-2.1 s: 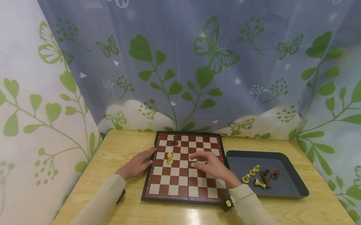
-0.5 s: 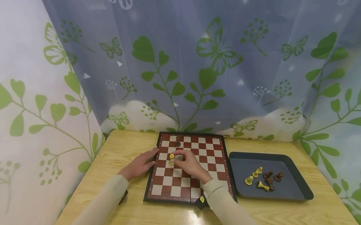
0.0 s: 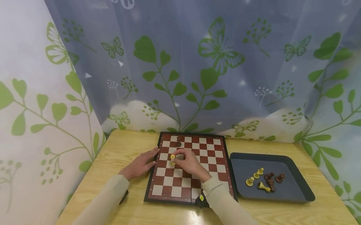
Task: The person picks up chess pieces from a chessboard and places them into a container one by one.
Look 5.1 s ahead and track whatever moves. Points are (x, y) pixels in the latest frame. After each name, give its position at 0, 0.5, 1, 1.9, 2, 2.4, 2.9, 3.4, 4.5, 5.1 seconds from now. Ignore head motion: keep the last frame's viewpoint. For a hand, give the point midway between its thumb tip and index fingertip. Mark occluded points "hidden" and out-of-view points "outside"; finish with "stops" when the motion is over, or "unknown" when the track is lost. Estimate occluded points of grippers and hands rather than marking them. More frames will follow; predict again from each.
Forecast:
pale yellow chess rook: (173, 159) (174, 156) (200, 166) (260, 175) (264, 176) (278, 177) (286, 181) (289, 185) (285, 189) (285, 189)
right hand: (172, 155) (174, 152) (199, 162) (257, 170) (261, 170) (274, 171) (281, 174) (286, 177) (278, 172) (237, 163)

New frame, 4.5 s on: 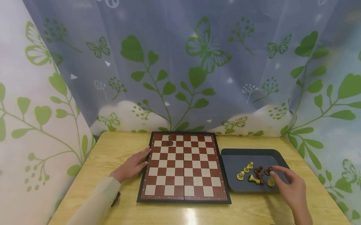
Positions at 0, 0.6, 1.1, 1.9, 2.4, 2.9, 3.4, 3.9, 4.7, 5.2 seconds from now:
dark brown chess piece: (170, 141) (170, 141) (170, 141) (170, 141) (170, 141) (170, 141) (171, 141) (173, 141) (197, 149) (222, 151)
right hand: (266, 166) (228, 159) (205, 158) (184, 144) (177, 139) (170, 138) (170, 140) (172, 139) (194, 145) (220, 146)

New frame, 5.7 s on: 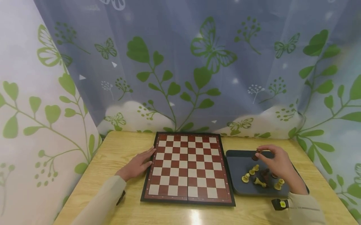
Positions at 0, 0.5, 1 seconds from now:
dark brown chess piece: (257, 156) (266, 158) hidden
right hand: (252, 149) (261, 152) unknown

